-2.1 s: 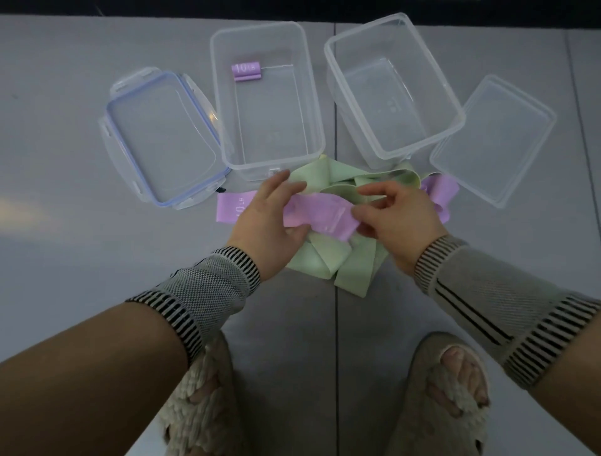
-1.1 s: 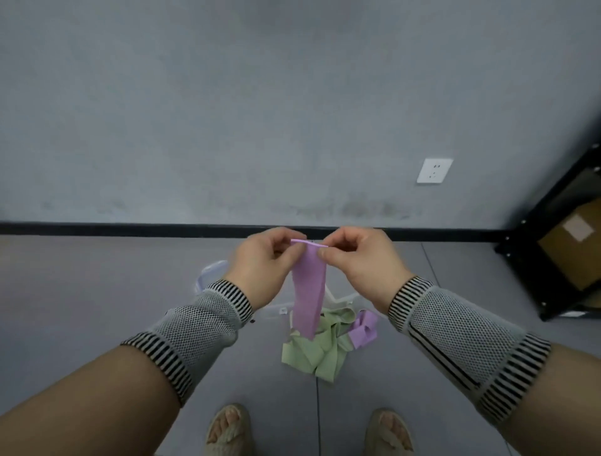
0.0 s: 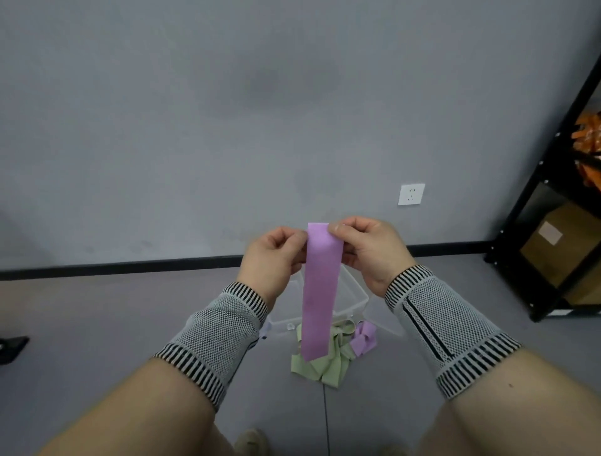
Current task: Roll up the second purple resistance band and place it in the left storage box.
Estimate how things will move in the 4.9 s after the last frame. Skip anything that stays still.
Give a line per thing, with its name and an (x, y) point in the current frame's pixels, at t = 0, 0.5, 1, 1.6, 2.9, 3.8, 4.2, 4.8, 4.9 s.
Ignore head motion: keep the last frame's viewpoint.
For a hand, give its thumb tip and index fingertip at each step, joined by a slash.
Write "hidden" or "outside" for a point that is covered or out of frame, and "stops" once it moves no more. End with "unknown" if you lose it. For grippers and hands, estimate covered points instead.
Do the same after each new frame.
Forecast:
purple resistance band: (320, 290) (305, 289) (309, 279) (314, 291) (299, 305) (306, 303) (304, 295) stops
left hand: (306, 235)/(310, 242) (298, 242)/(303, 249) (302, 244)/(310, 248) (310, 246)/(318, 248) (302, 252)/(307, 257) (303, 251)/(306, 255) (304, 258)/(309, 253) (305, 254)/(304, 251) (302, 253)/(303, 249)
right hand: (328, 228)/(330, 232) (308, 243)/(308, 246) (310, 245)/(309, 248) (318, 245)/(318, 245) (313, 251)/(306, 250) (309, 250)/(311, 254) (310, 259)/(312, 253) (310, 258)/(310, 245) (313, 255)/(311, 243)

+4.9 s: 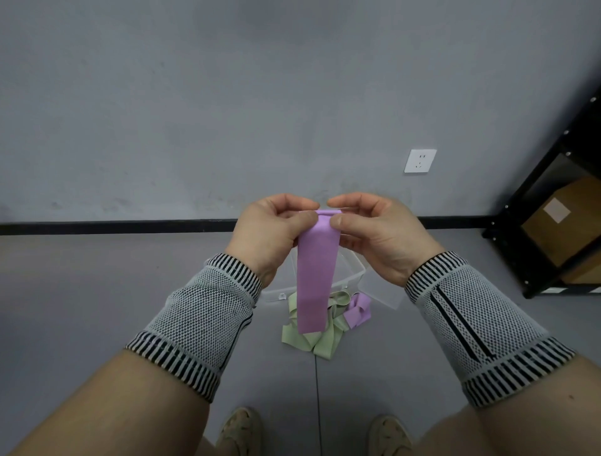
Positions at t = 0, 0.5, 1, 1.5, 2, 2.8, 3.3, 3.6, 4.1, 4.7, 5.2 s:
purple resistance band: (316, 271) (327, 269) (320, 262) (318, 275) (320, 252) (314, 259) (311, 273) (310, 260) (313, 262) (320, 263) (306, 264)
left hand: (315, 217)/(317, 212) (323, 218)/(318, 210) (309, 219)/(321, 210) (320, 218)/(321, 214) (301, 210)/(305, 205) (308, 220)/(311, 211) (312, 220)/(312, 213) (309, 220)/(309, 213) (308, 219)/(320, 213) (312, 216)/(317, 217) (309, 221)/(313, 221)
right hand: (329, 220)/(327, 205) (330, 208)/(330, 210) (326, 220)/(327, 213) (323, 221)/(326, 215) (328, 220)/(329, 205) (324, 219)/(322, 210) (324, 219)/(323, 211) (321, 217)/(318, 209) (330, 214)/(330, 211) (323, 222)/(326, 213) (318, 231)/(323, 229)

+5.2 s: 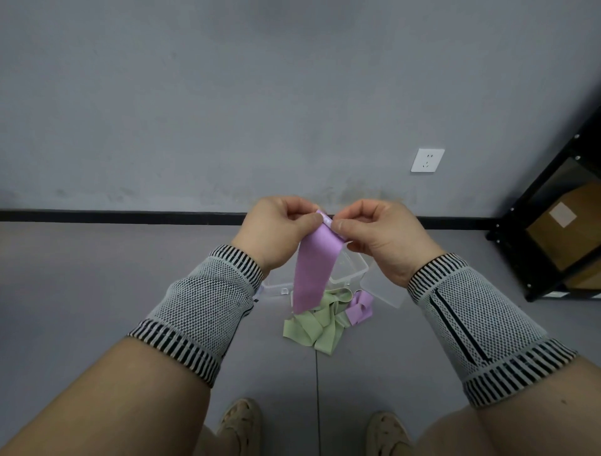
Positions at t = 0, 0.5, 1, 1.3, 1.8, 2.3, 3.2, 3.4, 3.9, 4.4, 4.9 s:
purple resistance band: (316, 259) (318, 246) (312, 238) (298, 235) (296, 243) (299, 245) (293, 248) (296, 251) (302, 249) (306, 242) (304, 248)
left hand: (320, 215)/(324, 215) (319, 229)/(321, 235) (333, 212)/(325, 214) (316, 209)/(313, 214) (323, 216)/(320, 221) (325, 220)/(317, 223) (312, 213)/(319, 230) (311, 227)/(306, 241) (323, 221)/(312, 232) (326, 214)/(318, 226) (317, 213)/(315, 228)
right hand: (329, 226)/(335, 223) (342, 227)/(340, 226) (326, 228)/(332, 228) (316, 246)/(321, 194) (319, 237)/(313, 208) (312, 245)/(309, 207) (322, 259)/(318, 217) (324, 264)/(318, 222) (323, 262)/(319, 224) (326, 235)/(316, 206) (327, 234)/(325, 208)

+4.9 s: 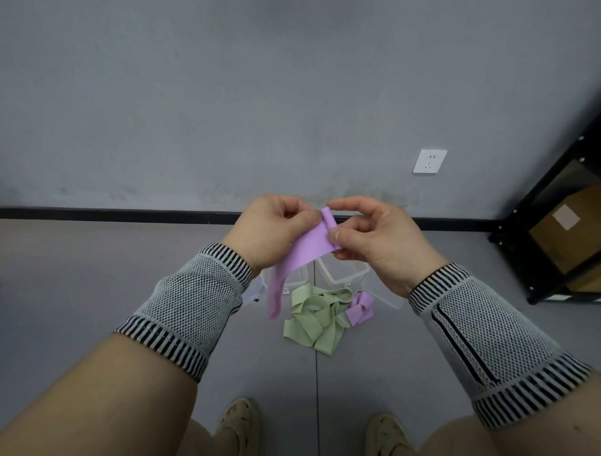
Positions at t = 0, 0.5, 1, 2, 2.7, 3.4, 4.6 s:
purple resistance band: (304, 247) (306, 249) (315, 234) (320, 233) (311, 231) (313, 241) (317, 235)
left hand: (318, 212)/(316, 228) (325, 215)/(325, 226) (304, 214)/(304, 225) (338, 211)/(327, 201) (325, 203)/(319, 201) (313, 223)/(310, 212) (317, 221)/(310, 208)
right hand: (327, 234)/(325, 208) (321, 234)/(318, 210) (337, 226)/(326, 218) (322, 231)/(339, 222) (321, 231)/(327, 201) (328, 257)/(327, 219) (333, 262)/(331, 209)

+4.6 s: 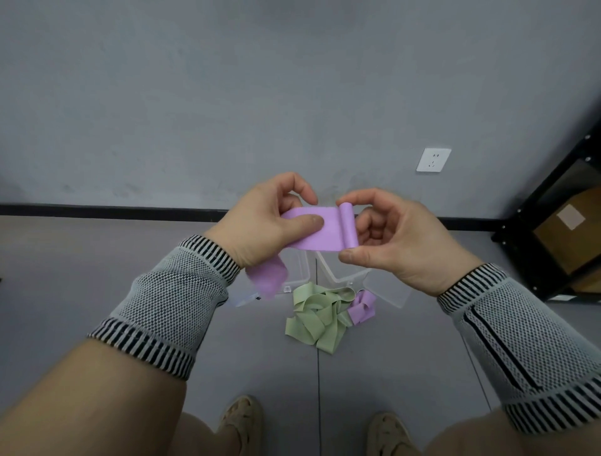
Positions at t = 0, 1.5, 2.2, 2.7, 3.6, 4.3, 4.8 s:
left hand: (322, 219)/(314, 205) (345, 220)/(316, 208) (336, 209)/(319, 199) (328, 219)/(315, 213) (334, 216)/(322, 202) (338, 220)/(324, 214) (333, 207)/(326, 200)
right hand: (337, 260)/(336, 207) (328, 244)/(323, 218) (336, 249)/(327, 194) (329, 261)/(327, 217) (336, 255)/(325, 198) (327, 244)/(318, 216) (335, 249)/(331, 187)

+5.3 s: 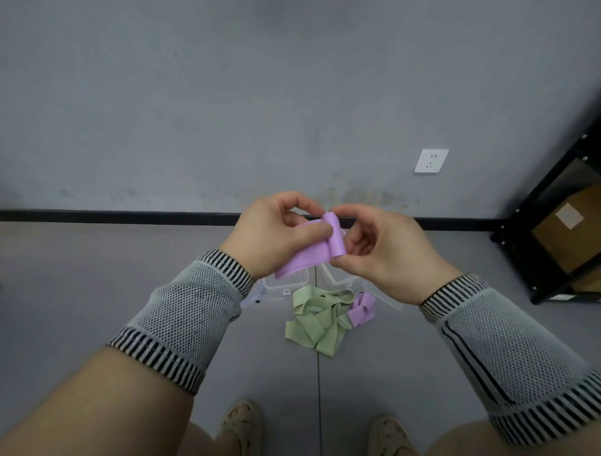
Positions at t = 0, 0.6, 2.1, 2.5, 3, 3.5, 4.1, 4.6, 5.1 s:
purple resistance band: (321, 244) (320, 242) (336, 218) (336, 220) (334, 222) (331, 244) (333, 236) (327, 227) (324, 238)
left hand: (329, 226)/(322, 219) (330, 225)/(320, 219) (305, 219)/(308, 215) (301, 214)/(301, 214) (302, 215)/(303, 216) (303, 205)/(327, 192) (331, 219)/(328, 219) (332, 213)/(326, 209) (330, 220)/(325, 214)
right hand: (328, 253)/(322, 216) (318, 263)/(319, 207) (361, 219)/(357, 191) (362, 224)/(353, 206) (348, 227)/(356, 213) (336, 247)/(331, 225) (338, 240)/(343, 222) (324, 246)/(340, 203) (330, 261)/(331, 213)

